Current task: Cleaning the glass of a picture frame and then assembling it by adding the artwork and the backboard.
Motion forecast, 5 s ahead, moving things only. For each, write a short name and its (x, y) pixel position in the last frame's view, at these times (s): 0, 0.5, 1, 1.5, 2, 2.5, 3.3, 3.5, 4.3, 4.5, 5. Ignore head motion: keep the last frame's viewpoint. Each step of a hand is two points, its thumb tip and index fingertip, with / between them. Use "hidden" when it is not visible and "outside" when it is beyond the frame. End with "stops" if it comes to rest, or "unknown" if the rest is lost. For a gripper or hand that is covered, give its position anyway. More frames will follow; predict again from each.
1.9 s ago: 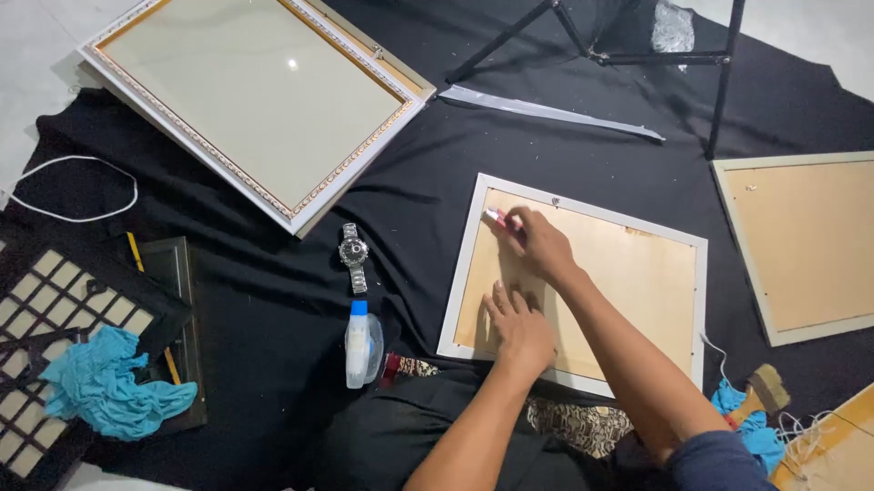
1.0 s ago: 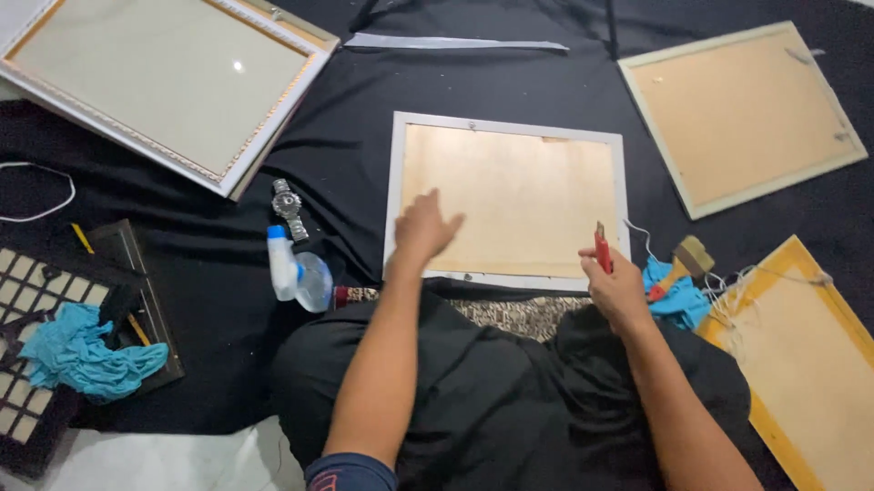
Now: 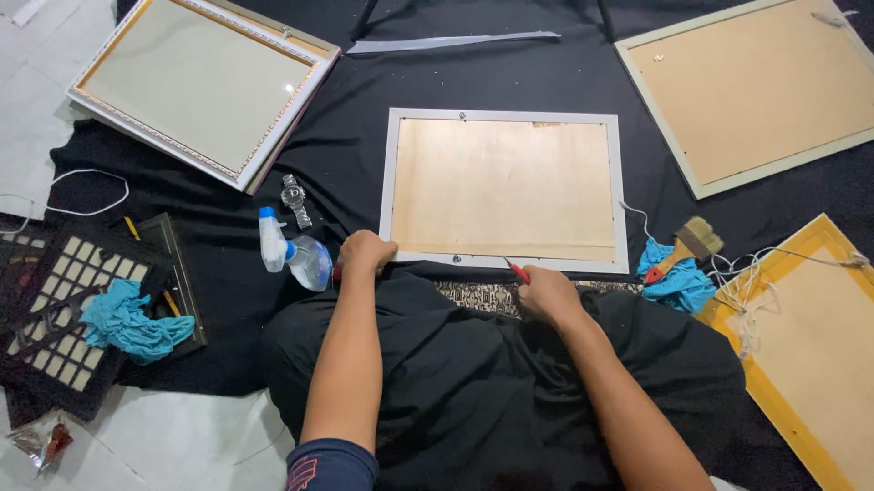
red utility knife: (520, 273) (515, 278) (515, 277) (515, 275) (524, 274) (520, 274) (519, 278) (519, 278) (519, 263) (520, 258) (527, 255)
left hand: (387, 250)/(375, 255) (387, 245)/(376, 247) (384, 252)/(377, 251) (425, 219)/(410, 223) (475, 282)/(480, 264) (484, 283)/(485, 259) (484, 290)/(487, 263) (482, 290)/(487, 265) (487, 293)/(491, 254) (488, 292)/(490, 258) (490, 290)/(486, 268)
right hand: (527, 286)/(524, 287) (525, 294)/(522, 286) (529, 295)/(525, 286) (510, 258)/(507, 250) (522, 254)/(523, 247) (518, 255)/(520, 247) (514, 263)/(516, 249) (515, 261)/(520, 253) (509, 254)/(510, 240) (510, 249)/(513, 232) (516, 248)/(522, 226)

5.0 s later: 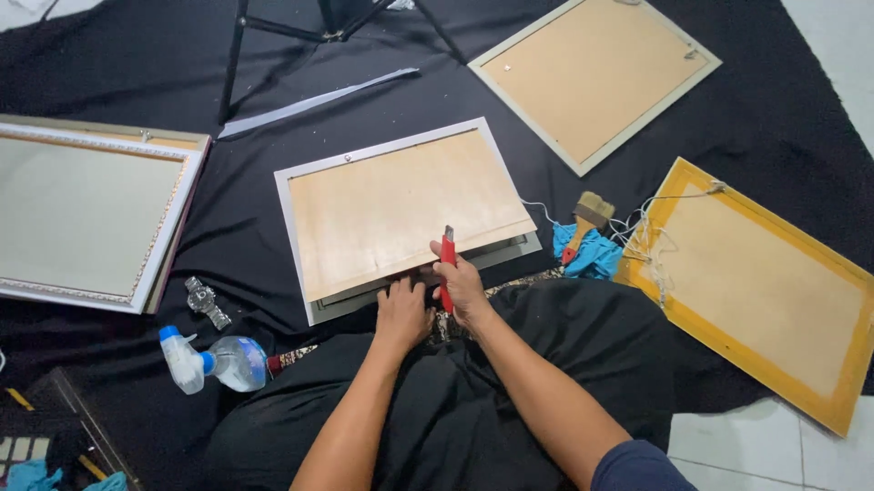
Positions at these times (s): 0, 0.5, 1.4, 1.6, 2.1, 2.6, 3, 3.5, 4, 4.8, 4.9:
red utility knife: (448, 267) (485, 275) (404, 151) (357, 73) outside (371, 85) (572, 242) (531, 232) (528, 229) (526, 236) (527, 236)
plywood backboard: (406, 211) (432, 220) (346, 134) (324, 78) (309, 46) (317, 41) stops
left hand: (429, 312)/(418, 293) (452, 314)/(421, 290) (302, 222)/(312, 197) (360, 233)/(342, 221) (352, 228)/(332, 220) (358, 223)/(338, 221) (369, 243)/(347, 231) (372, 287)/(317, 282) (346, 275)/(299, 283) (343, 284)/(299, 287) (344, 284)/(298, 287)
right hand: (435, 265)/(434, 243) (471, 283)/(470, 247) (393, 147)/(384, 135) (351, 78)/(347, 73) (312, 7)/(317, 5) (366, 98)/(362, 93) (552, 245)/(556, 244) (526, 242)/(532, 233) (523, 247)/(522, 243) stops

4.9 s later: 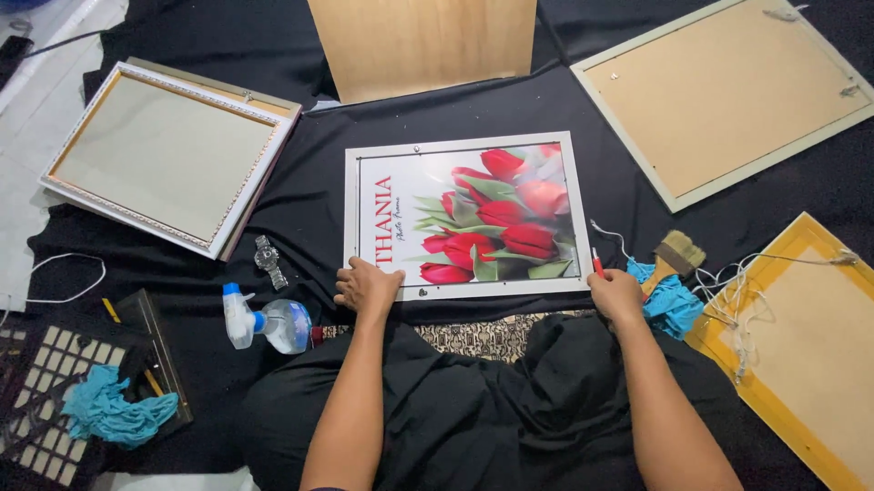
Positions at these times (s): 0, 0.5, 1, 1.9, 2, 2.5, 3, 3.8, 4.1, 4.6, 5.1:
red utility knife: (598, 267) (596, 267) (611, 273) (792, 307) (844, 349) outside (632, 307) (625, 291) stops
red tulip print: (466, 217) (465, 217) (469, 216) (607, 232) (695, 234) (815, 308) (818, 274) stops
wooden paintbrush: (669, 263) (669, 263) (669, 263) (669, 263) (669, 263) (669, 263) (669, 263) (686, 271) (719, 256) (704, 269) (694, 270)
left hand: (400, 273)/(359, 266) (399, 274)/(352, 264) (377, 251)/(371, 245) (428, 259)/(432, 246) (454, 276)/(447, 262) (483, 314)/(469, 287) (589, 414)/(583, 342) (582, 405)/(573, 360) (569, 392)/(559, 348) (541, 360)/(528, 332) (536, 386)/(521, 339)
right hand: (593, 279)/(596, 276) (591, 279)/(597, 282) (590, 285)/(598, 283) (741, 295)/(753, 288) (804, 312)/(794, 306) (873, 431)/outside (630, 326)/(641, 312) (653, 297)/(700, 294) (716, 271)/(721, 261) (723, 279)/(728, 273) (711, 285)/(712, 281)

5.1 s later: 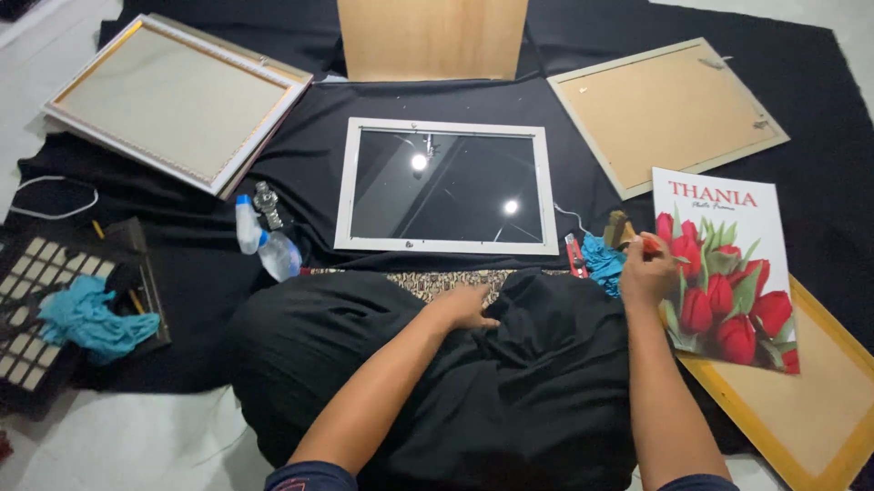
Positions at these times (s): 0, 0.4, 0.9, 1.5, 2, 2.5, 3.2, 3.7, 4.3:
wooden paintbrush: (630, 236) (608, 219) (344, 165) (433, 181) (501, 187) (430, 155) (353, 108) (324, 99) (526, 109)
left hand: (498, 322)/(488, 289) (455, 247)/(444, 214) (350, 150)/(336, 158) (367, 158)/(348, 158) (412, 198)/(393, 187) (449, 238)/(433, 230) (435, 213)/(427, 210) (426, 217)/(421, 219) (431, 215)/(415, 198)
right hand: (641, 240)/(642, 237) (627, 228)/(628, 219) (381, 197)/(378, 190) (476, 193)/(474, 195) (523, 197)/(527, 197) (469, 168)/(471, 167) (384, 111)/(391, 122) (378, 137)/(369, 137) (548, 123)/(550, 119)

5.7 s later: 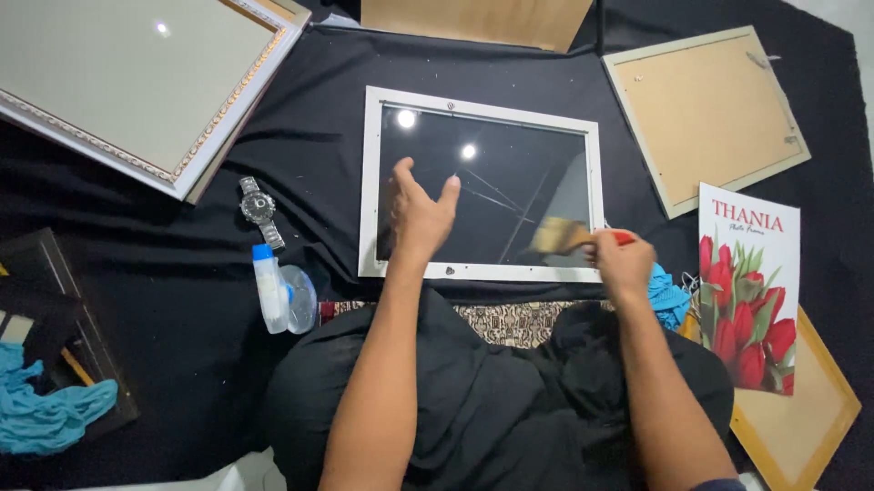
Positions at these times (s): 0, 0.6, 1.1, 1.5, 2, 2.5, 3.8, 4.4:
wooden paintbrush: (578, 237) (448, 219) (612, 219) (440, 189) (578, 208) (453, 158) (459, 137) (510, 147)
left hand: (452, 178)/(408, 162) (446, 180)/(411, 174) (447, 186)/(410, 174) (434, 180)/(409, 177) (443, 197)/(405, 183) (433, 200)/(395, 179) (445, 214)/(402, 184) (447, 216)/(406, 184)
right hand: (594, 238)/(592, 243) (437, 218)/(435, 215) (620, 217)/(619, 218) (446, 193)/(443, 190) (596, 211)/(597, 211) (451, 160)/(451, 162) (479, 133)/(478, 140) (511, 140)/(508, 146)

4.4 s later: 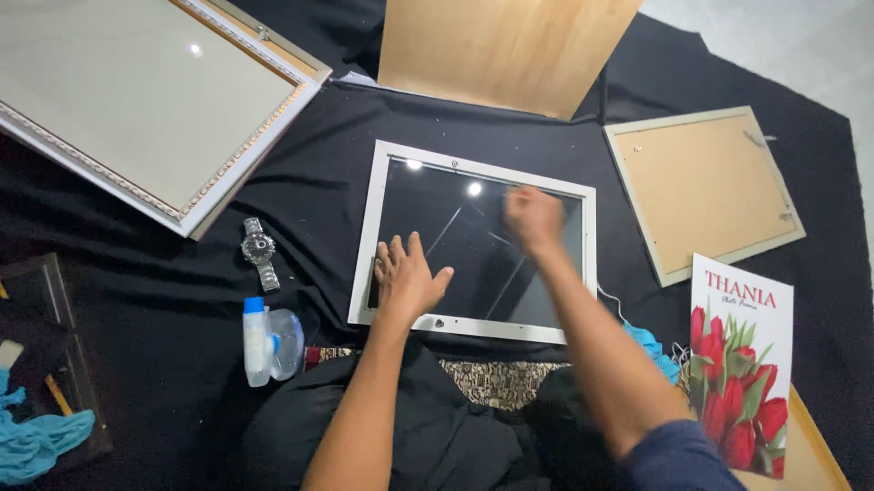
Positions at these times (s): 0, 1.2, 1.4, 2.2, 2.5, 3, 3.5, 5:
wooden paintbrush: (516, 205) (538, 333) (586, 326) (629, 328) (651, 353) (617, 330) stops
clear spray bottle with blue nozzle: (273, 342) (273, 342) (273, 342) (273, 342) (273, 342) (273, 342) (251, 359) (452, 359)
left hand: (449, 273)/(411, 237) (451, 324)/(427, 297) (440, 316)/(411, 285) (441, 319)/(411, 284) (435, 330)/(401, 291) (396, 315)/(350, 289) (312, 347)/(248, 378) (502, 341)/(475, 313)
right hand: (517, 198)/(514, 203) (551, 340)/(547, 335) (594, 329)/(591, 326) (632, 351)/(629, 335) (642, 382)/(640, 364) (614, 369)/(636, 352) (639, 389)/(655, 373) (648, 407)/(656, 406)

